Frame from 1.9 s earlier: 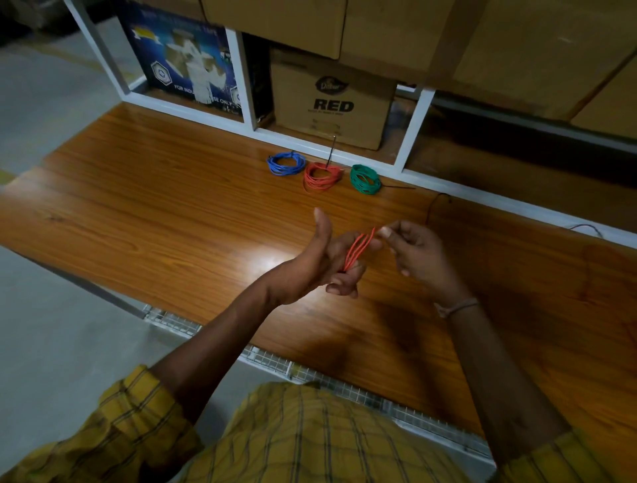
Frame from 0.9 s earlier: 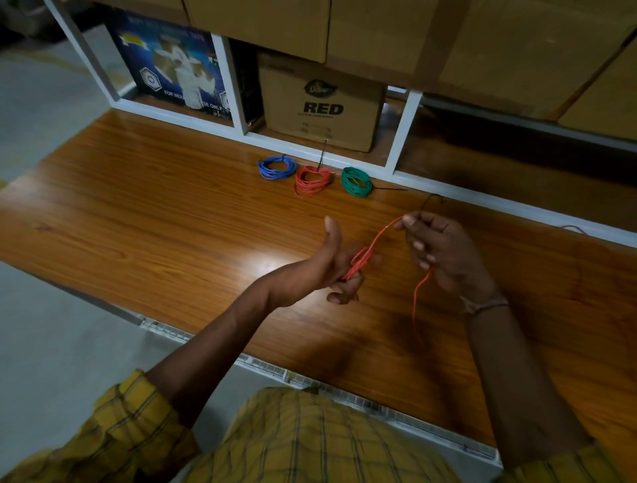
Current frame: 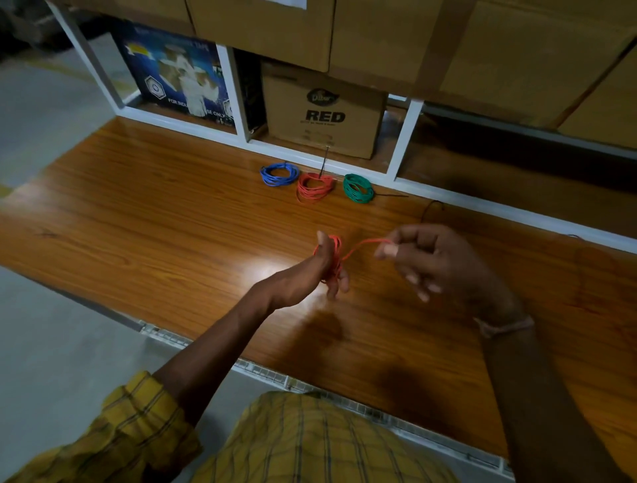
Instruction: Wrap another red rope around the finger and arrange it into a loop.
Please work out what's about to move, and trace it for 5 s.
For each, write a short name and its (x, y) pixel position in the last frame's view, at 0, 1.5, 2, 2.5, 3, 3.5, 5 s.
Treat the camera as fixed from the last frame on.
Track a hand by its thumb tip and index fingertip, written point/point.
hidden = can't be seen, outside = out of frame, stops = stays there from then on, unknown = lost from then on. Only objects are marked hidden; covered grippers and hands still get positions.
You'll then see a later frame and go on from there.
red rope: (335, 251) (346, 268) (341, 261) (342, 262) (334, 261) (372, 282) (349, 257)
left hand: (329, 226)/(354, 283) (293, 211)/(379, 263) (300, 227)/(369, 251) (337, 237)/(362, 283) (352, 282)/(348, 268) (374, 286)/(391, 295) (295, 207)/(376, 250)
right hand: (389, 243)/(381, 253) (367, 265)/(363, 276) (357, 322)/(349, 303) (382, 289)/(386, 305) (382, 278)/(391, 289) (383, 251)/(390, 260) (358, 286)/(354, 308)

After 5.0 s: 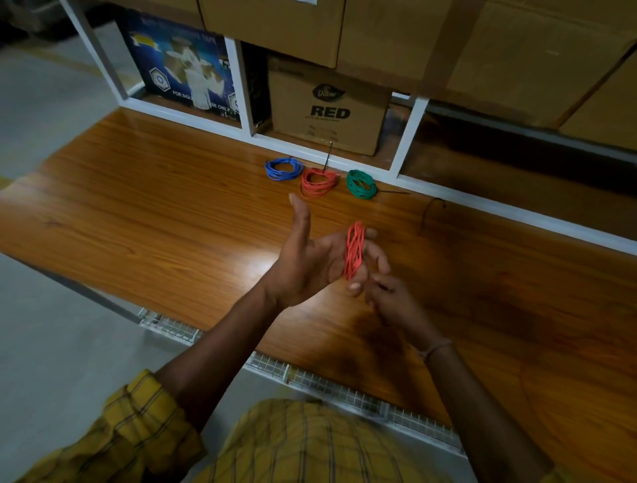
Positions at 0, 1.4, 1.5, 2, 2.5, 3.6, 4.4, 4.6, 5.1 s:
red rope: (354, 249) (336, 233) (337, 240) (354, 272) (342, 231) (349, 248) (336, 243) (343, 266) (339, 240)
left hand: (306, 198)/(382, 242) (307, 193)/(368, 215) (329, 209)/(365, 240) (327, 217)/(380, 288) (296, 188)/(366, 222) (287, 204)/(382, 241) (332, 224)/(357, 263) (331, 230)/(353, 284) (284, 194)/(375, 253)
right hand: (362, 278)/(357, 299) (331, 331)/(331, 337) (349, 318)/(350, 324) (387, 234)/(390, 245) (337, 319)/(346, 329) (342, 294)/(332, 297) (387, 294)/(383, 296) (398, 257)/(386, 259) (366, 265)/(362, 285)

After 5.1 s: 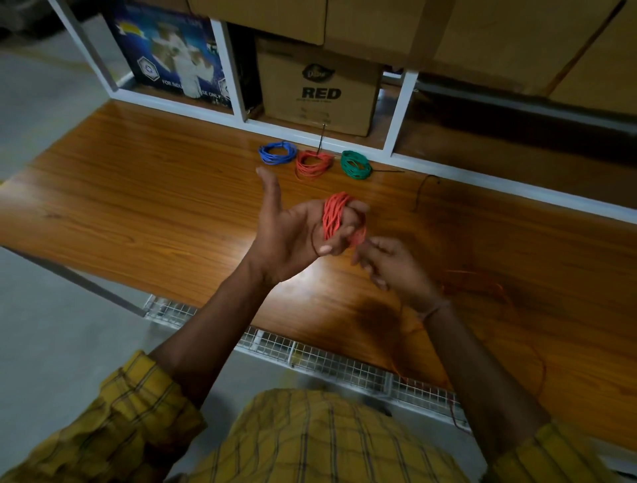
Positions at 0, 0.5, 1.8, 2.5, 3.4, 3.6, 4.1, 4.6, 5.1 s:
red rope: (333, 213) (335, 221) (352, 263) (338, 208) (352, 224) (351, 196) (325, 173) (362, 240) (353, 202)
left hand: (276, 167)/(369, 223) (322, 182)/(357, 235) (343, 224)/(360, 277) (271, 166)/(374, 183) (294, 159)/(395, 241) (276, 149)/(392, 200) (295, 129)/(351, 164) (335, 192)/(385, 239) (287, 158)/(386, 195)
right hand: (361, 238)/(358, 257) (356, 286)/(352, 283) (413, 235)/(413, 245) (336, 306)/(325, 298) (397, 217)/(386, 228) (366, 236)/(356, 260) (345, 305)/(328, 307) (423, 183)/(409, 200) (341, 271)/(330, 286)

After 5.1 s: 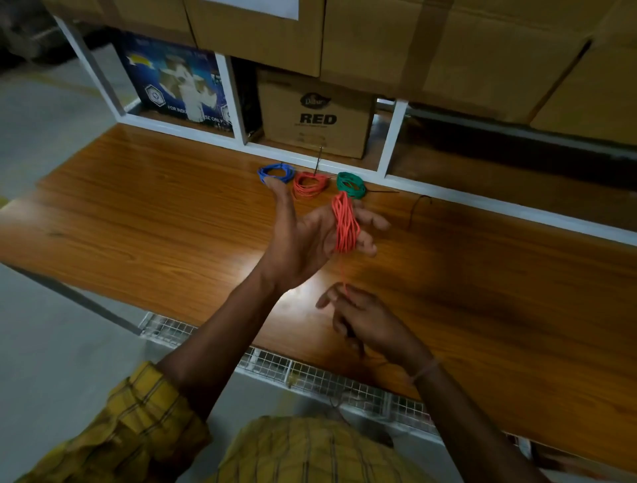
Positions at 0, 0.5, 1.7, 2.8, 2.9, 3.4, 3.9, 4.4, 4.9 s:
red rope: (345, 222) (348, 260) (330, 251) (337, 238) (339, 250) (340, 217) (330, 246) (342, 220) (340, 232)
left hand: (283, 181)/(376, 216) (333, 223)/(355, 284) (317, 213)/(339, 274) (332, 210)/(345, 268) (331, 212)/(344, 275) (279, 170)/(368, 213) (309, 206)/(342, 266) (286, 172)/(371, 222) (331, 202)/(347, 260)
right hand: (335, 289)/(325, 302) (414, 220)/(405, 229) (416, 184)/(392, 195) (405, 232)/(388, 241) (411, 214)/(396, 226) (347, 268)/(336, 285) (397, 222)/(386, 235) (346, 262)/(337, 274) (388, 236)/(382, 245)

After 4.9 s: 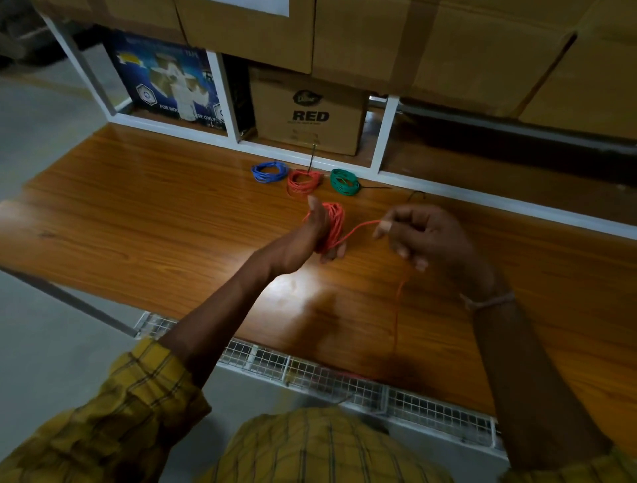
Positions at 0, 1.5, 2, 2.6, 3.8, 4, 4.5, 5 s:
red rope: (333, 225) (336, 231) (311, 166) (330, 222) (340, 208) (349, 218) (383, 222) (425, 241)
left hand: (324, 195)/(341, 254) (304, 172)/(359, 249) (266, 133)/(326, 151) (327, 189)/(331, 248) (336, 176)/(343, 230) (349, 196)/(344, 233) (378, 197)/(384, 232) (429, 211)/(426, 217)
right hand: (381, 228)/(376, 237) (373, 203)/(378, 216) (330, 257)/(339, 258) (374, 211)/(363, 217) (344, 225)/(348, 227) (364, 210)/(364, 209) (400, 212)/(401, 211) (442, 216)/(443, 220)

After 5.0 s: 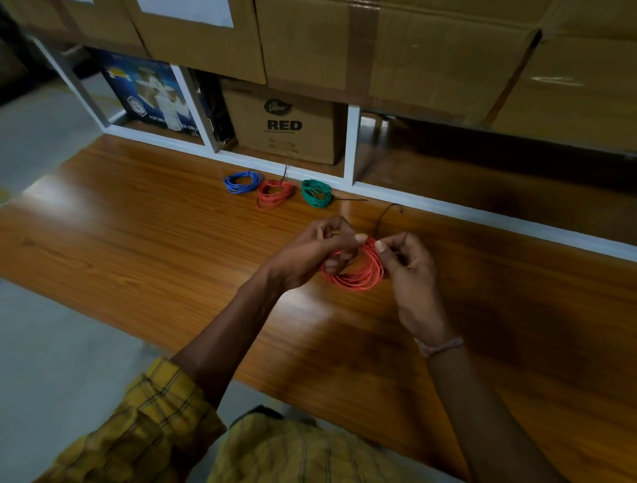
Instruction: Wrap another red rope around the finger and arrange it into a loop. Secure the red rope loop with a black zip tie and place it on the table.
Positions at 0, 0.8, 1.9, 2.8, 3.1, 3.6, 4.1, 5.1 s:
red rope: (356, 269) (352, 239) (339, 255) (340, 262) (343, 265) (349, 258) (350, 248) (361, 254)
black zip tie: (382, 215) (382, 215) (373, 234) (346, 266) (344, 254) (358, 249) (360, 239) (386, 204)
left hand: (360, 237)/(357, 243) (353, 211)/(347, 222) (334, 230)/(332, 237) (338, 230)/(335, 238) (343, 228)/(342, 237) (348, 224)/(347, 233) (348, 215)/(347, 224) (358, 218)/(363, 226)
right hand: (378, 242)/(378, 246) (370, 224)/(368, 227) (374, 251)/(381, 252) (360, 252)/(359, 254) (355, 253)/(357, 253) (359, 251)/(366, 254) (370, 247)/(367, 244) (384, 205)/(384, 201)

